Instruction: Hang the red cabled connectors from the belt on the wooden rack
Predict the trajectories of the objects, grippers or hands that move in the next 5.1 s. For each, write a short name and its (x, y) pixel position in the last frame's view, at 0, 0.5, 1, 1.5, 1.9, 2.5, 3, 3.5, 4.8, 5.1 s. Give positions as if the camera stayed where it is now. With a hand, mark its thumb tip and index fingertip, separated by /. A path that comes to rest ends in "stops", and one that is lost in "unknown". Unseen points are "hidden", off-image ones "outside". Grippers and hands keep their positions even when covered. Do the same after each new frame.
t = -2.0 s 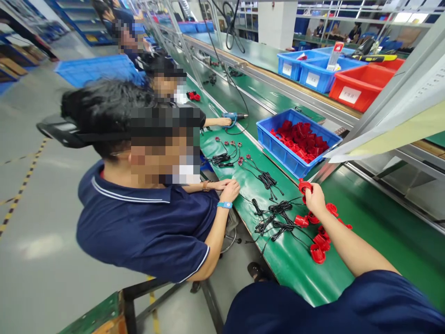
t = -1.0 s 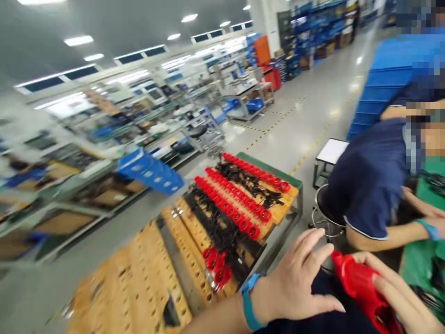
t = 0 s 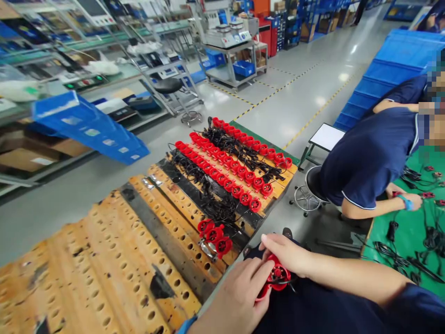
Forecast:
pair of red cabled connectors: (274, 276) (297, 261) (298, 256) (160, 240) (173, 212) (188, 212) (186, 212) (194, 213) (191, 215) (191, 215)
left hand: (259, 282)/(275, 263) (290, 271)/(296, 250) (301, 272)/(292, 252) (166, 231)/(164, 234) (176, 209)/(172, 213) (190, 209)/(188, 208) (187, 209)/(175, 201) (201, 209)/(191, 198) (195, 219)/(194, 215) (198, 217)/(192, 217)
right hand: (262, 231)/(261, 249) (275, 233)/(280, 235) (282, 228)/(280, 233) (216, 235)/(216, 229) (181, 187)/(181, 188) (215, 199)/(215, 203) (263, 207)/(264, 210) (274, 221)/(275, 224) (289, 236)/(288, 238) (291, 238)/(292, 242)

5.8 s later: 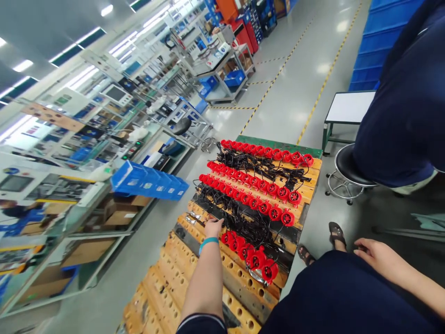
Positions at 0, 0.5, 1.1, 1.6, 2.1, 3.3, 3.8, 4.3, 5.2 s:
red cabled connector: hidden outside outside outside outside (208, 293) (186, 244) (205, 227) (221, 230)
right hand: (357, 251)/(356, 252) (399, 272)/(400, 268) outside outside outside/(440, 235) (267, 315)/(262, 301) (226, 228)/(212, 224) (295, 227)/(296, 224) (329, 240)/(325, 236)

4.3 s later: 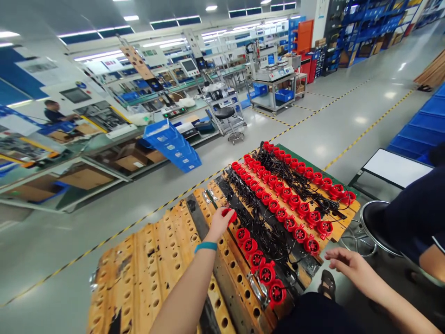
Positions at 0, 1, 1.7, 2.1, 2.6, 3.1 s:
red cabled connector: (229, 215) (237, 225) stops
left hand: (235, 207)/(230, 210) (241, 223)/(236, 222) (236, 225)/(231, 226) (242, 226)/(237, 225) (248, 182)/(241, 184) (235, 186)/(232, 189)
right hand: (329, 261)/(324, 258) (353, 293)/(346, 286) (358, 306)/(350, 292) (361, 307)/(353, 298) (373, 319)/(366, 307) (374, 323)/(368, 311)

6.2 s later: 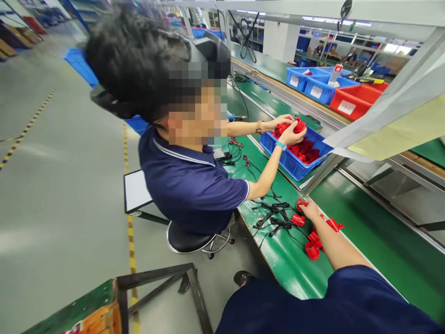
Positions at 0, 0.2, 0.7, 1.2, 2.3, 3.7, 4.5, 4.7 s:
red cabled connector: (302, 205) (294, 202) (233, 301) outside hidden hidden hidden hidden
red cabled connector: (298, 220) (298, 220) (298, 220) hidden hidden (290, 203) hidden hidden
left hand: (303, 123)/(303, 135) (295, 153)/(302, 158) (233, 324)/(234, 287) unknown
right hand: (299, 203)/(303, 204) (294, 204)/(295, 198) (216, 328)/(203, 309) outside unknown

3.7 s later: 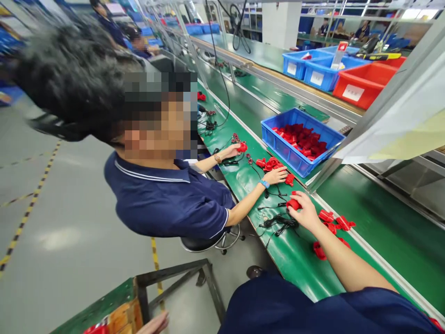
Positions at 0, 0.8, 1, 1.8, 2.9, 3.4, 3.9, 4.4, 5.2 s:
red cabled connector: (294, 203) outside hidden hidden hidden hidden hidden hidden hidden
red cabled connector: hidden hidden hidden hidden (323, 218) (314, 209) (266, 220) outside hidden
left hand: (209, 278)/(204, 258) outside unknown
right hand: (290, 207)/(290, 197) outside outside unknown

